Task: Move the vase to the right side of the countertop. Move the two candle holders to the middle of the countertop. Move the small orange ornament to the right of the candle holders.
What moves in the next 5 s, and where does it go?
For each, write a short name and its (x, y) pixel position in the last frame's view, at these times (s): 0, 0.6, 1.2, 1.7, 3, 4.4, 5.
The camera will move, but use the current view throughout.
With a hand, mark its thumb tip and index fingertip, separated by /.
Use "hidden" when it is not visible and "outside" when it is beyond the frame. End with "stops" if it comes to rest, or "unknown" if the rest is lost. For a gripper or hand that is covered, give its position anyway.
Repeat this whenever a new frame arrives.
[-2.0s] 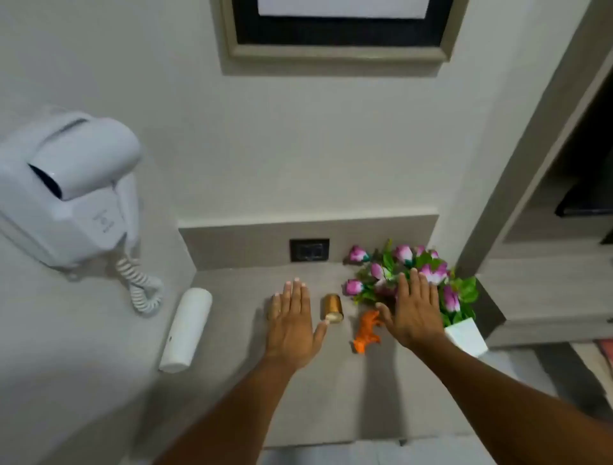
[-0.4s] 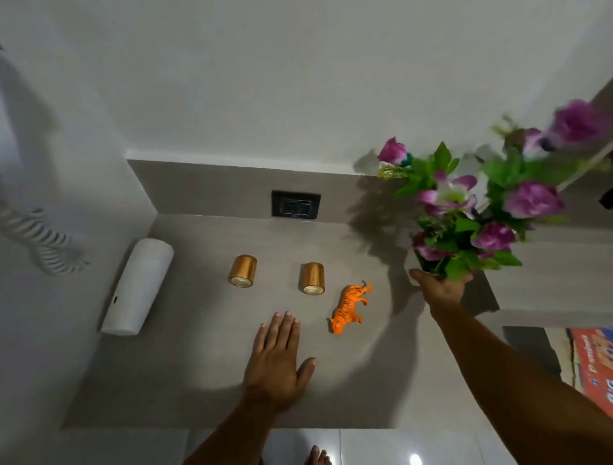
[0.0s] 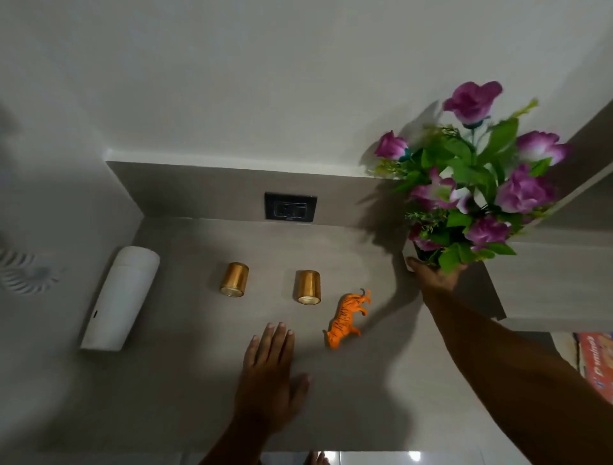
white vase with purple flowers: (467, 197) (446, 201) stops
gold candle holder: (235, 279) (235, 279) (247, 275) (250, 245) (255, 239) stops
gold candle holder: (307, 287) (307, 287) (306, 281) (316, 245) stops
small orange tiger ornament: (346, 318) (346, 318) (346, 318) (346, 318) (346, 318) (366, 263) (368, 262)
left hand: (308, 374)/(292, 336) (311, 375)/(291, 333) (263, 291)/(240, 270) (261, 251)/(251, 242) (275, 315)/(256, 286) (285, 350)/(266, 313) (283, 350)/(265, 317)
right hand: (410, 259)/(447, 254) (397, 285)/(437, 277) (302, 296)/(315, 274) (301, 249)/(315, 239) (316, 285)/(328, 265) (364, 280)/(371, 277) (365, 278)/(371, 275)

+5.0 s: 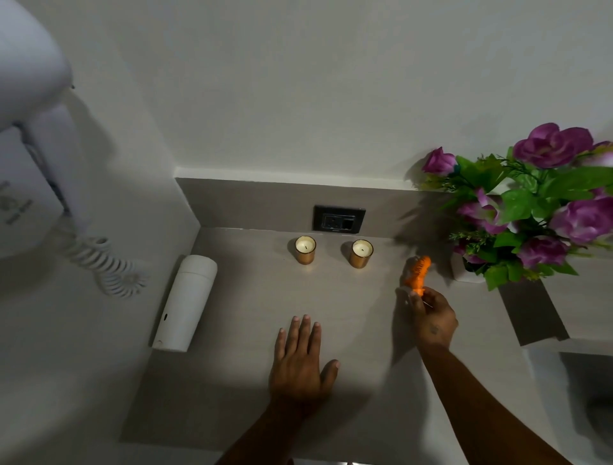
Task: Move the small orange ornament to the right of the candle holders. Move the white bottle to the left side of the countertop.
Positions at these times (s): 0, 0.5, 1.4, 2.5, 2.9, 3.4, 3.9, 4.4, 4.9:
white bottle: (185, 303) (185, 303) (185, 303) (198, 282) (219, 252) (219, 233) (204, 226) (201, 225) (201, 221)
left hand: (335, 360)/(315, 326) (335, 360)/(316, 326) (288, 375)/(260, 342) (192, 333)/(184, 303) (209, 274)/(207, 242) (215, 229)/(207, 190) (202, 215)/(191, 184) (198, 217)/(187, 193) (200, 212)/(191, 187)
right hand: (416, 291)/(421, 288) (417, 293)/(422, 291) (307, 355)/(323, 325) (302, 356)/(318, 326) (303, 354)/(320, 333) (302, 349)/(319, 330) (303, 350)/(319, 332) (303, 357)/(318, 330) (303, 355)/(317, 325)

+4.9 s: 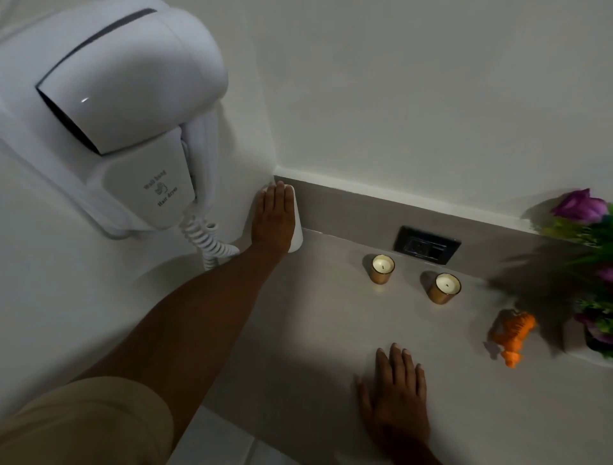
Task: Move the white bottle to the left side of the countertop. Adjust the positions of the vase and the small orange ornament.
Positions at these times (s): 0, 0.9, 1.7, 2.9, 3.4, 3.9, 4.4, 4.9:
white vase with purple flowers: (586, 273) (586, 273) (586, 273) outside outside outside outside outside
left hand: (289, 211)/(287, 187) (284, 210)/(281, 184) (386, 380)/(373, 336) (392, 392)/(377, 346) stops
right hand: (358, 378)/(378, 352) (356, 352)/(377, 324) (414, 369)/(430, 346) (580, 337)/outside (577, 327)/outside (567, 331)/outside (542, 357)/(594, 363) (500, 349)/(517, 334)

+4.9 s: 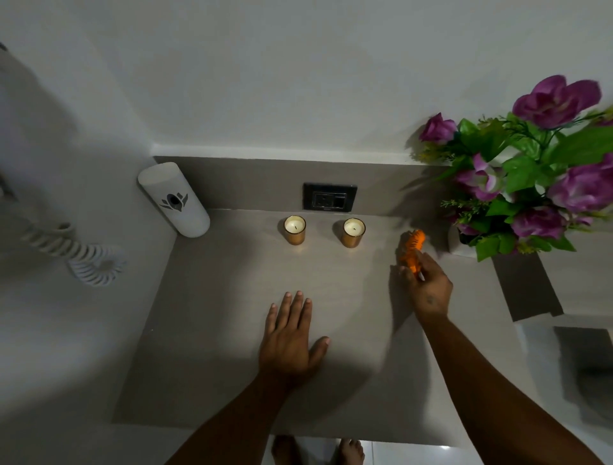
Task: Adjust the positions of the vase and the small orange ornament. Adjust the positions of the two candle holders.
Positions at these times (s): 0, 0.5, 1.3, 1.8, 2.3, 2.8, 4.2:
left hand: (325, 335)/(307, 301) (323, 333)/(305, 299) (307, 249)/(275, 222) (309, 241)/(295, 225) (299, 253)/(271, 227) (210, 229)/(175, 231) (305, 244)/(289, 224)
right hand: (403, 270)/(414, 254) (395, 273)/(423, 252) (338, 245)/(361, 229) (341, 237)/(357, 224) (345, 252)/(366, 241) (308, 313)/(319, 291) (340, 239)/(365, 228)

